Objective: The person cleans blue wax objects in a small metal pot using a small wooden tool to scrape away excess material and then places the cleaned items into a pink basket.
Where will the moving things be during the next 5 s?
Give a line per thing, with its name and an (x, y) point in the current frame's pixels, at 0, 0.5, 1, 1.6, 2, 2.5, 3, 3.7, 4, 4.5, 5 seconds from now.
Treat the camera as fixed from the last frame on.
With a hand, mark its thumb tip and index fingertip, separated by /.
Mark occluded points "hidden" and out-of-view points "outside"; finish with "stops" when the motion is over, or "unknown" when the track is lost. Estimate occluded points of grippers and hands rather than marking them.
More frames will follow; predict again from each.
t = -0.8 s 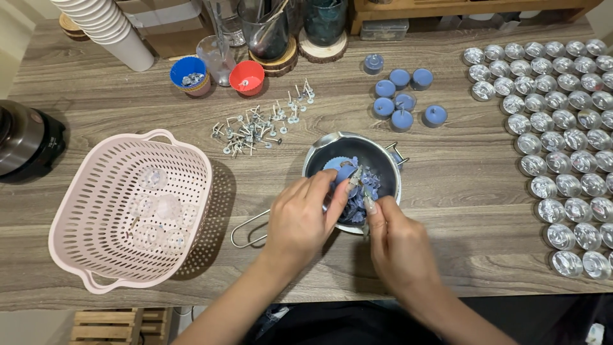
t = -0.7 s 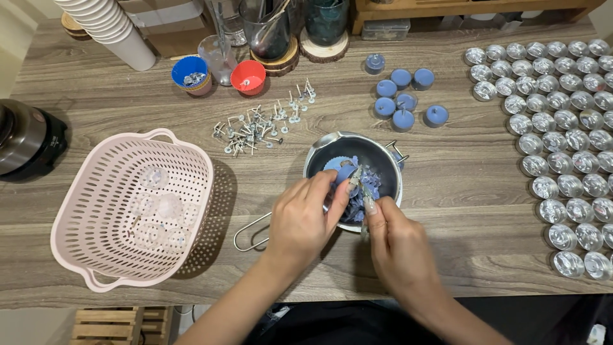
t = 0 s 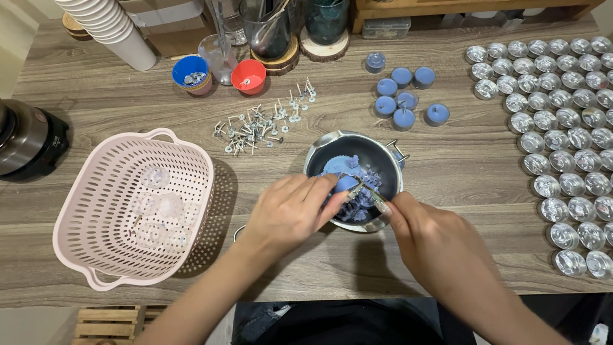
clear plastic tealight cup with blue wax: (347, 185) (352, 192) (358, 185) (357, 175) (351, 176) (312, 174) (327, 175) (339, 183) (336, 180) (336, 186) (343, 175)
small gold scraping tool: (372, 192) (378, 200) (387, 190) (381, 191) (403, 160) (388, 174) (357, 180) (354, 198) (362, 190) (351, 198) (355, 186)
left hand: (342, 195)/(330, 178) (347, 204)/(338, 184) (354, 202)/(342, 184) (358, 191)/(341, 176) (355, 193)/(338, 181) (290, 142)/(318, 152) (309, 145)/(352, 144) (320, 146)/(371, 169) (315, 145)/(366, 162) (323, 149)/(370, 168) (325, 150)/(371, 157)
right hand: (387, 212)/(399, 214) (393, 213)/(406, 216) (407, 204)/(414, 203) (384, 208)/(384, 222) (404, 191)/(391, 209) (407, 199)/(405, 215) (384, 209)/(393, 216) (364, 212)/(379, 217) (382, 209)/(400, 220) (373, 218)/(378, 217) (366, 208)/(379, 215)

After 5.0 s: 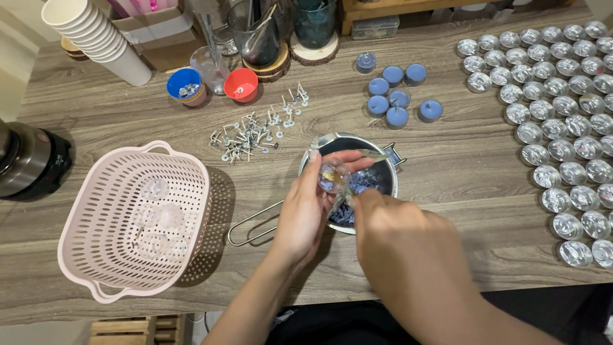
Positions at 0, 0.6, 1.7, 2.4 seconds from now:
clear plastic tealight cup with blue wax: (332, 176) (328, 177) (334, 178) (345, 183)
small gold scraping tool: (343, 187) (348, 194) (358, 189) (353, 203)
left hand: (313, 153)/(360, 156) (307, 152)/(356, 158) (314, 151)/(358, 166) (338, 154)/(367, 174)
right hand: (355, 207)/(369, 214) (388, 219)/(374, 185) (371, 206)/(389, 193) (396, 214)/(388, 209)

